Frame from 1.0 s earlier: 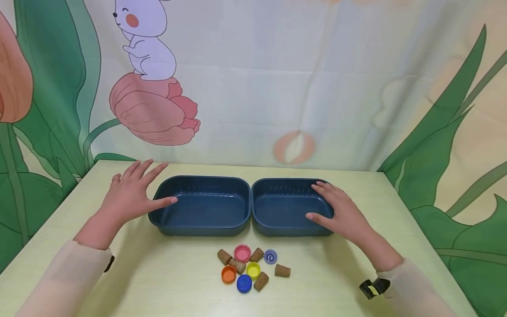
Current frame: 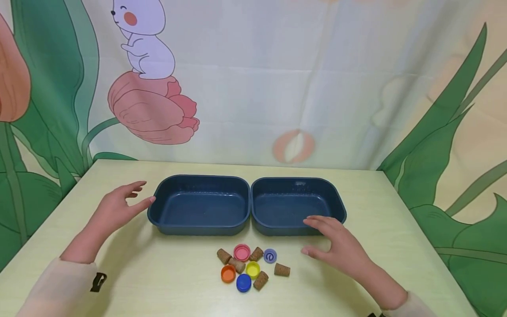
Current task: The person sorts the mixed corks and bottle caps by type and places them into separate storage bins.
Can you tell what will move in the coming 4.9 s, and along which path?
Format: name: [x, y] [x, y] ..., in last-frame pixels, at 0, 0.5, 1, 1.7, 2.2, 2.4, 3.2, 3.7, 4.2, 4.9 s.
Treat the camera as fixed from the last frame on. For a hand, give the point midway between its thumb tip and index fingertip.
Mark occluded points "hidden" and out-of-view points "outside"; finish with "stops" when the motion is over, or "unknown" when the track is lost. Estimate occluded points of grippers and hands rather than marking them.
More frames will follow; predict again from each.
brown cork: [282, 270] [282, 270] [282, 270] [282, 270] [282, 270] [282, 270] [283, 267] [287, 253] [289, 237] [292, 209]
left hand: [157, 187] [155, 193] [156, 199] [159, 206] stops
right hand: [292, 227] [287, 239] [281, 250] [277, 256] [276, 258] [276, 259] [276, 257] [281, 244] [284, 231] [286, 205]

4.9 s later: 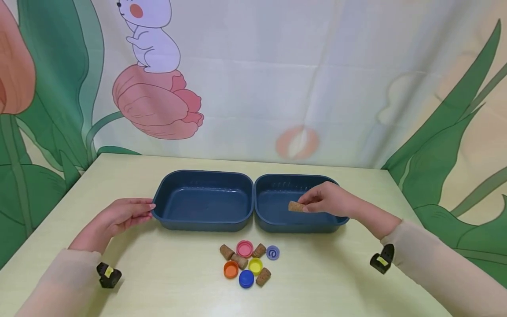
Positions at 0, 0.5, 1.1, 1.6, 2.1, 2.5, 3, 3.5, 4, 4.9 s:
brown cork: [296, 207] [295, 190] [298, 177] [295, 175] [294, 181] [293, 184] [293, 187] [293, 191] [293, 195] [293, 198]
right hand: [290, 203] [288, 188] [290, 176] [288, 173] [287, 178] [285, 180] [286, 183] [285, 186] [283, 190] [285, 193]

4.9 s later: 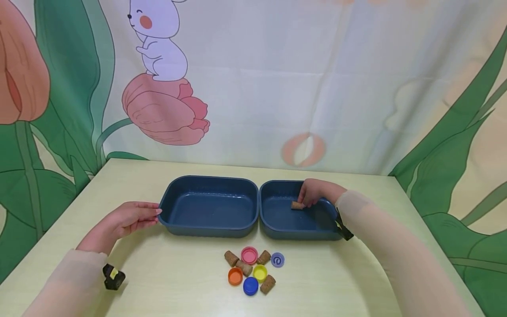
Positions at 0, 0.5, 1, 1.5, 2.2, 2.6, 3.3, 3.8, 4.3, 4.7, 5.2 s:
right hand: [291, 200] [293, 194] [293, 184] [296, 182] [296, 205] [290, 225] [273, 247] stops

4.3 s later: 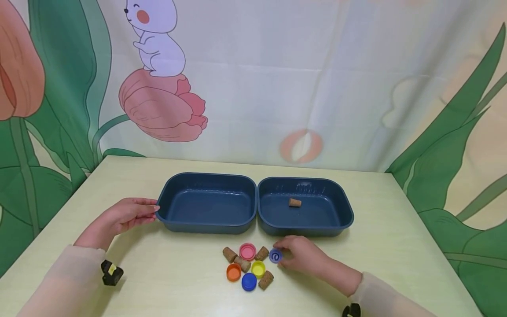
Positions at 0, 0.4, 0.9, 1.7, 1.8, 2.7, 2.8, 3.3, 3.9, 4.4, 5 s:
purple bottle cap: [276, 255] [276, 256] [278, 253] [282, 228] [281, 224] [269, 192] [265, 186] [249, 172] [232, 159] [220, 162] [208, 174]
right hand: [269, 245] [268, 245] [271, 243] [275, 222] [274, 219] [263, 189] [259, 184] [245, 171] [231, 159] [219, 163] [207, 171]

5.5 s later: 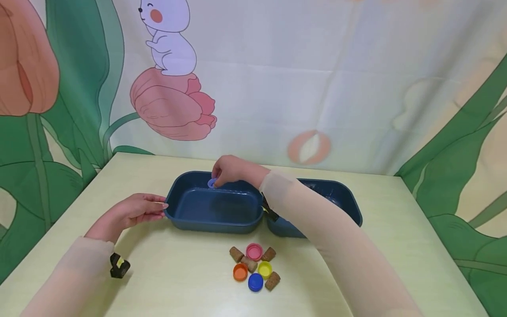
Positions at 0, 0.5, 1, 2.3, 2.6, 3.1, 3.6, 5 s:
purple bottle cap: [213, 183] [213, 188] [211, 193] [211, 204] stops
right hand: [213, 180] [212, 184] [209, 189] [211, 197] [209, 198] [211, 194] [213, 182] [257, 171]

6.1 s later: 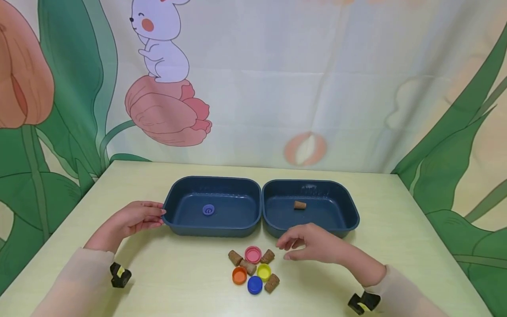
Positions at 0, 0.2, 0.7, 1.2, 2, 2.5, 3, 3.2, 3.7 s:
brown cork: [272, 284] [272, 284] [272, 284] [271, 283] [277, 279] [290, 264] [302, 250] [305, 247] [319, 226]
right hand: [272, 243] [271, 255] [268, 265] [267, 266] [272, 262] [283, 251] [294, 239] [297, 236] [309, 217]

